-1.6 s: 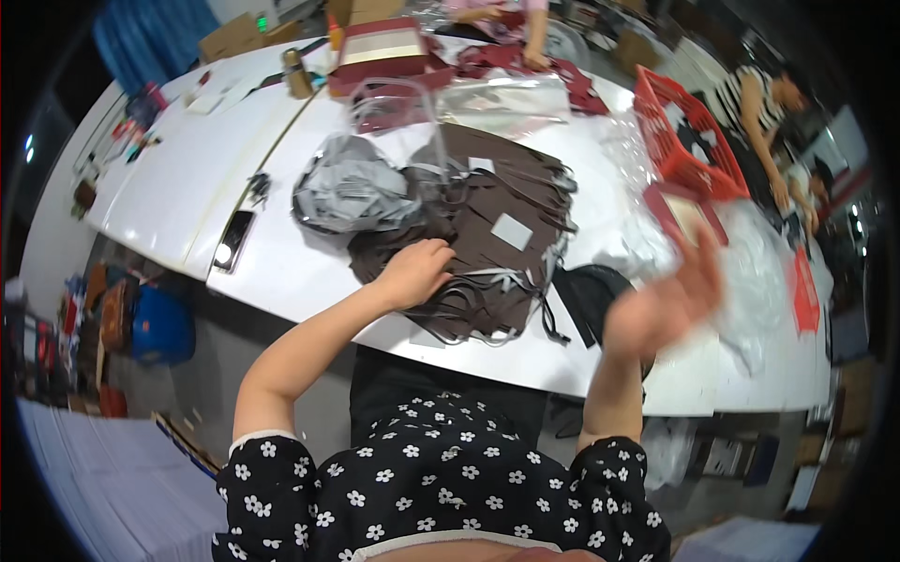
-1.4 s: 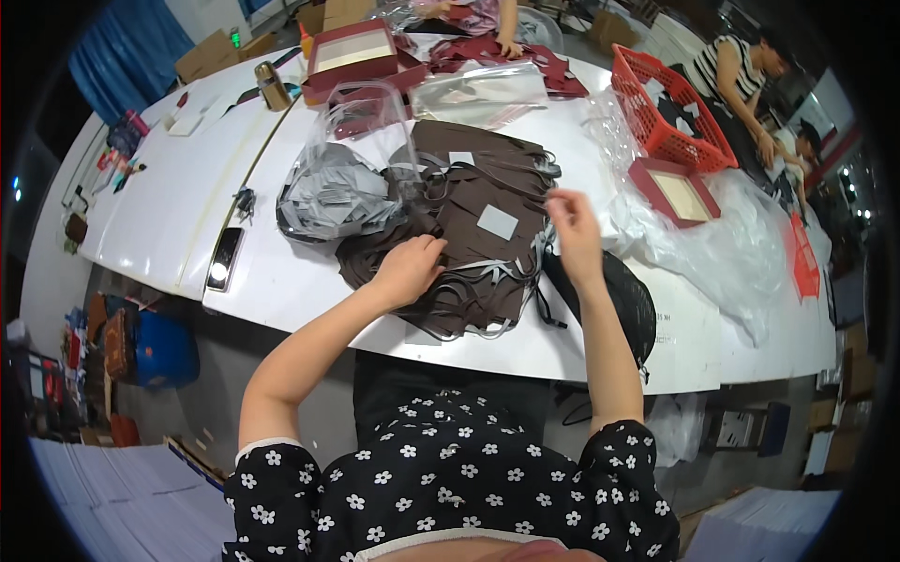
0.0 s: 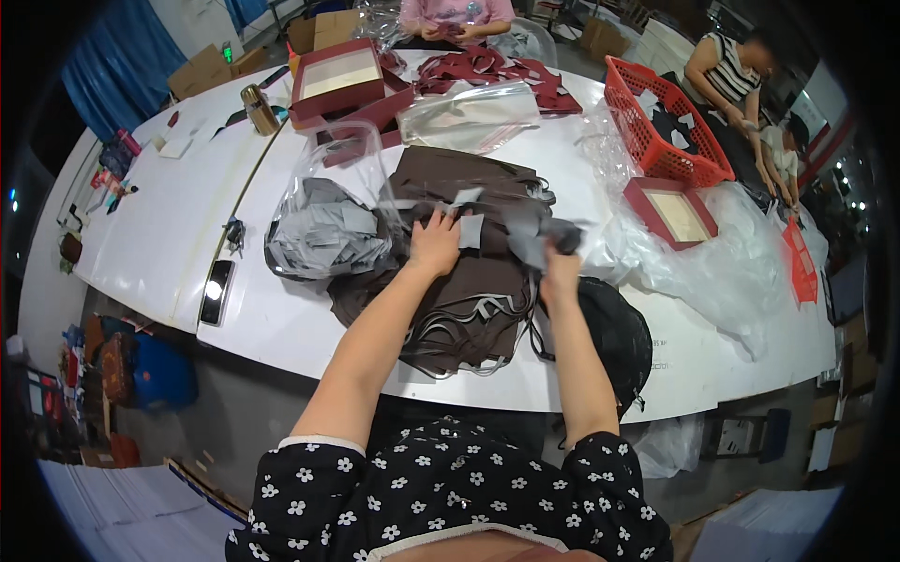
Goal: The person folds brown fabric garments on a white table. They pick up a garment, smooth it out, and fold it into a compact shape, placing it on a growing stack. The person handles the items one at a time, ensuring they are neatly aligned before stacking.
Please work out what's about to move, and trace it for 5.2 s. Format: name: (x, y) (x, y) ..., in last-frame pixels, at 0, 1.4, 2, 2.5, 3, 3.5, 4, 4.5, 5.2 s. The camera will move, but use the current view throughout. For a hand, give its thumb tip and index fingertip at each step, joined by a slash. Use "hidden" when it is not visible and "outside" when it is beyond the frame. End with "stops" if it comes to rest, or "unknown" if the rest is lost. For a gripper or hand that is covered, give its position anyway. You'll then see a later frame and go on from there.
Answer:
stack of small grey-brown fabric cutouts: (541, 235) (471, 252) (515, 241) (497, 264) (515, 273) (479, 267) (463, 268) (472, 192) hidden
bundle of long brown and grey fabric strips: (443, 309) (443, 309) (443, 309) (443, 309) (443, 309) (443, 309) (443, 309) (443, 309) (440, 329)
left hand: (456, 249)/(465, 213) (427, 247)/(460, 245) (443, 261)/(464, 263) (448, 256)/(457, 255) (438, 248)/(454, 261) (477, 274)/(483, 271) (460, 264)/(465, 257) (394, 282)/(396, 234) (441, 299)/(450, 285)
right hand: (553, 236)/(551, 234) (482, 246)/(475, 244) (512, 242)/(510, 258) (494, 267)/(485, 266) (519, 255)/(502, 268) (545, 241)/(525, 240) (478, 287)/(469, 249) (454, 203)/(451, 183) (492, 267)/(490, 260)

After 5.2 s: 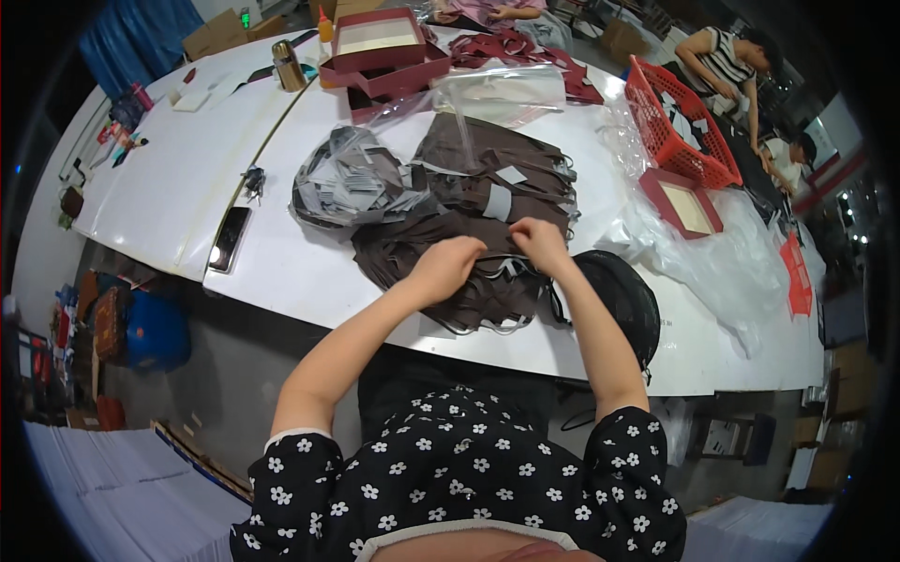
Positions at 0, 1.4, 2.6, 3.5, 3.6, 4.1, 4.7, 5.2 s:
stack of small grey-brown fabric cutouts: (498, 202) (460, 226) (504, 240) (499, 238) (504, 238) (521, 237) (484, 233) (485, 227)
bundle of long brown and grey fabric strips: (471, 281) (475, 262) stops
left hand: (470, 255)/(480, 243) (471, 221)/(471, 217) (494, 232)/(505, 246) (500, 228)/(499, 227) (507, 228)/(505, 226) (531, 241)/(526, 231) (484, 249)/(477, 243) (480, 213)/(465, 200)
right hand: (518, 233)/(516, 226) (490, 249)/(495, 216) (535, 222)/(540, 219) (523, 227)/(513, 205) (524, 226)/(514, 208) (531, 231)/(517, 213) (500, 217)/(488, 218) (495, 220)/(494, 210)

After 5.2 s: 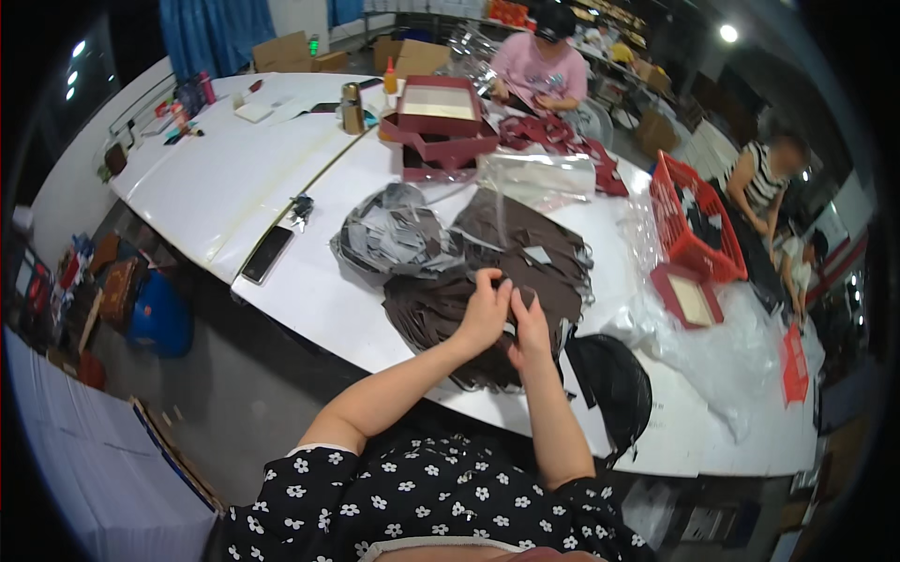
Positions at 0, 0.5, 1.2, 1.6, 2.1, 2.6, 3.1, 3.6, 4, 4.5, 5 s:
stack of small grey-brown fabric cutouts: (506, 298) (480, 230) (440, 231) stops
bundle of long brown and grey fabric strips: (450, 320) (450, 320) (450, 320) (450, 320) (450, 320) (450, 320) (450, 320) (450, 320) (450, 320) (491, 313) (498, 320)
small grey fabric rectangle: hidden hidden hidden hidden hidden (507, 268) (498, 256) (498, 254) (531, 264) (522, 271) (526, 287)
left hand: (505, 284)/(493, 270) (468, 277)/(451, 249) (515, 316)/(527, 291) (499, 286)/(513, 269) (509, 268)/(505, 265) (499, 287)/(501, 256) (490, 268)/(485, 247) (492, 280)/(484, 242) (495, 288)/(488, 248) (499, 288)/(496, 281) (528, 320)/(521, 313)
right hand: (517, 292)/(517, 284) (491, 218)/(487, 201) (537, 306)/(535, 282) (534, 294)/(529, 274) (531, 294)/(534, 268) (516, 279)/(516, 263) (521, 273)/(520, 261) (516, 265)/(517, 259) (546, 279)/(542, 260) (506, 298)/(519, 269) (523, 307)/(526, 279)

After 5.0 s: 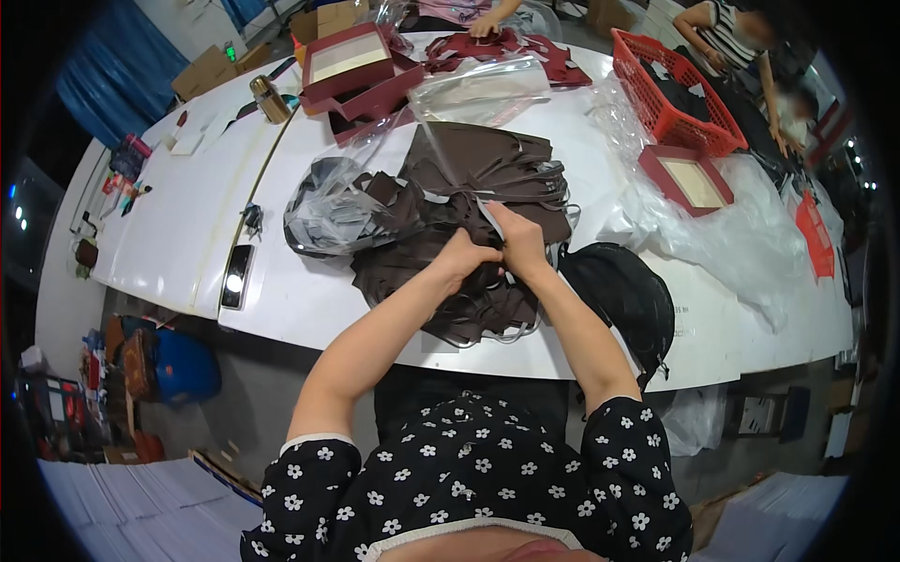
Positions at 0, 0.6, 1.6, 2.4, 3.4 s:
bundle of long brown and grey fabric strips: (457, 274) (442, 283) (438, 267) (427, 264) (443, 251)
small grey fabric rectangle: (491, 218) (467, 248) (482, 233) hidden hidden
left hand: (506, 253)/(497, 247) (453, 269)/(441, 281) (443, 271)/(434, 278) (403, 236)/(404, 242) (434, 260)/(427, 268)
right hand: (501, 238)/(493, 207) (505, 249)/(490, 236) (495, 224)/(504, 226) (447, 273)/(455, 239) (444, 258)/(465, 217)

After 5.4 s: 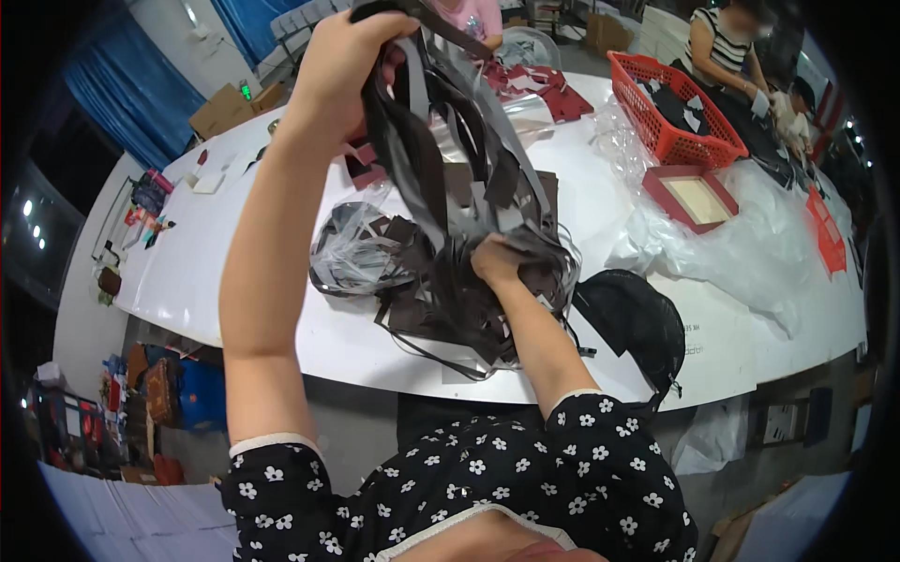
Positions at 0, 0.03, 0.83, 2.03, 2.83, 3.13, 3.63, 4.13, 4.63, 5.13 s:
bundle of long brown and grey fabric strips: (453, 155) (455, 151) (496, 156) (438, 178) (456, 207) (438, 185) (444, 182) (486, 169) (480, 176) (472, 215)
left hand: (422, 47)/(423, 53) (427, 27)/(427, 34) outside/(514, 4) (420, 0)/(447, 9) (458, 20)/(471, 24) (408, 7)/(428, 14) outside/(438, 0) outside outside outside
right hand: (485, 242)/(502, 230) (487, 240)/(504, 227) (521, 241)/(509, 230) (578, 245)/(575, 237) (527, 219)/(532, 221) (575, 240)/(575, 246) (588, 223)/(591, 216) (501, 219)/(517, 200) (524, 211)/(534, 219) (600, 214)/(602, 156)

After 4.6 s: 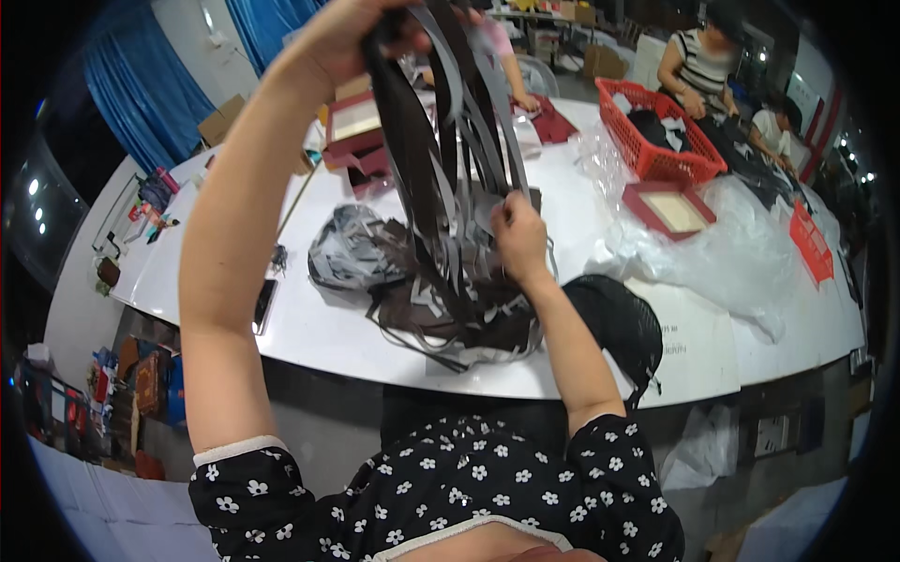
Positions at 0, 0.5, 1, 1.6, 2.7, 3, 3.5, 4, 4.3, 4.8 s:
bundle of long brown and grey fabric strips: (447, 148) (441, 178) (487, 136) (510, 113) (481, 186) (517, 211) (656, 126) (658, 202) stops
left hand: outside outside outside (525, 154)/(524, 131) (446, 153)/(450, 136) (514, 191)/(536, 185) (499, 259)/(504, 228) (458, 301)/(460, 282) (464, 321)/(459, 281) (456, 327)/(473, 316)
right hand: (500, 210)/(509, 217) (563, 204)/(567, 158) (542, 175)/(533, 155) (513, 51)/(495, 56) (539, 227)/(546, 215) (538, 219)/(538, 164) (688, 133)/(693, 111) (562, 227)/(570, 214) (493, 304)/(503, 272) (474, 354)/(471, 343)

